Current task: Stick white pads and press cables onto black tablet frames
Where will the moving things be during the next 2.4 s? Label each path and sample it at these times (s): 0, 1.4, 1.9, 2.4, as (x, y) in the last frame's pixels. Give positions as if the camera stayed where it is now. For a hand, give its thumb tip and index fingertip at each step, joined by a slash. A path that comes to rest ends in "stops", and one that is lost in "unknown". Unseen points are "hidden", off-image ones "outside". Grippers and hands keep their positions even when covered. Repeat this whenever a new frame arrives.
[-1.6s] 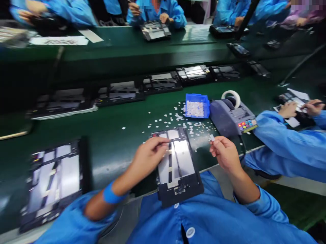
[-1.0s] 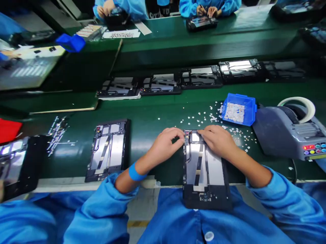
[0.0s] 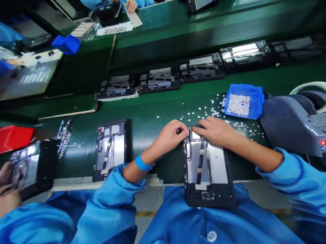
left hand: (187, 132)/(187, 135) (188, 129)/(188, 131) (187, 129)/(188, 131) (188, 130)/(185, 128)

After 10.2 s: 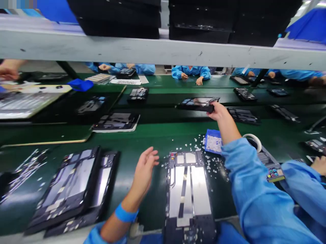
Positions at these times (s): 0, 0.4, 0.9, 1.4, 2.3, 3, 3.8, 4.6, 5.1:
black tablet frame with loose cable: (198, 104) (196, 162) (194, 206) (194, 206) (193, 209) (194, 207) stops
left hand: (153, 155)/(152, 150) (179, 163)/(178, 148) (168, 183)/(170, 166) (168, 166)/(174, 168) (171, 170)/(173, 173) (176, 172)/(178, 174) (172, 169)/(172, 171) (171, 172)/(173, 173) (171, 172)/(173, 173)
right hand: (208, 102)/(207, 103) (226, 208)/(213, 179) (229, 217)/(221, 199) (189, 165)/(182, 163) (178, 169)/(176, 172) (184, 170)/(182, 172) (181, 169)/(182, 172) (180, 169)/(179, 173) (188, 162)/(188, 165)

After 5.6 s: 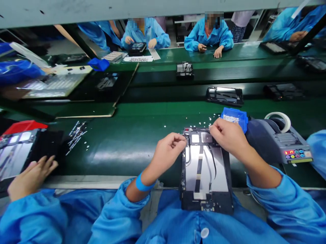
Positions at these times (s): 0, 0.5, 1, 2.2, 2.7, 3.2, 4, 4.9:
small piece of black tape: hidden hidden hidden hidden hidden (290, 163) (190, 132) hidden
left hand: (181, 141)/(183, 142) (179, 141)/(183, 137) (180, 139)/(187, 135) (173, 143)/(182, 136) unknown
right hand: (212, 131)/(213, 135) (191, 133)/(195, 139) (192, 133)/(196, 139) (220, 137)/(212, 132) (258, 159)/(253, 152) (291, 162)/(290, 169) (199, 134)/(190, 134) (195, 140)/(186, 137)

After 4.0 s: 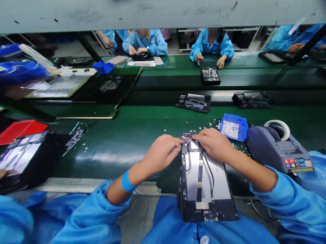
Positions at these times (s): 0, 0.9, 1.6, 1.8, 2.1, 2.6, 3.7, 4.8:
left hand: (179, 147)/(179, 149) (178, 149)/(179, 151) (179, 147)/(179, 151) (182, 146)/(184, 150) (183, 145)/(183, 149) (184, 147)/(185, 150) (185, 151)/(184, 152) (188, 137)/(188, 142)
right hand: (200, 140)/(191, 139) (196, 146)/(187, 142) (196, 145)/(188, 140) (199, 141)/(193, 137) (197, 143)/(191, 140) stops

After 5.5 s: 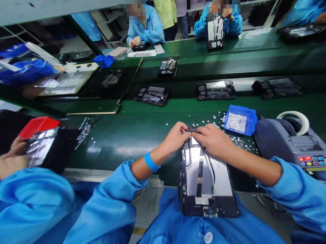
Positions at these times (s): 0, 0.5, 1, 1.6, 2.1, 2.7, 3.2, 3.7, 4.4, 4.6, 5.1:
black tablet frame with loose cable: (208, 174) (206, 173) (205, 175) (207, 178) (195, 171) (123, 149) (118, 148) stops
left hand: (187, 135)/(187, 131) (186, 136)/(187, 130) (186, 140)/(188, 136) (181, 148)/(187, 139) (173, 167)/(166, 144) (133, 136)/(133, 129) (181, 135)/(186, 130) (183, 132)/(185, 132) (184, 138)/(186, 134) (181, 134)/(184, 136) (184, 138)/(185, 140)
right hand: (199, 139)/(192, 136) (200, 139)/(192, 136) (200, 139)/(191, 135) (205, 136)/(197, 133) (211, 178)/(204, 155) (212, 137)/(207, 131) (236, 138)/(229, 133) (196, 127)/(191, 125) (188, 131)/(186, 133) (188, 132)/(186, 134) (189, 134)/(187, 137)

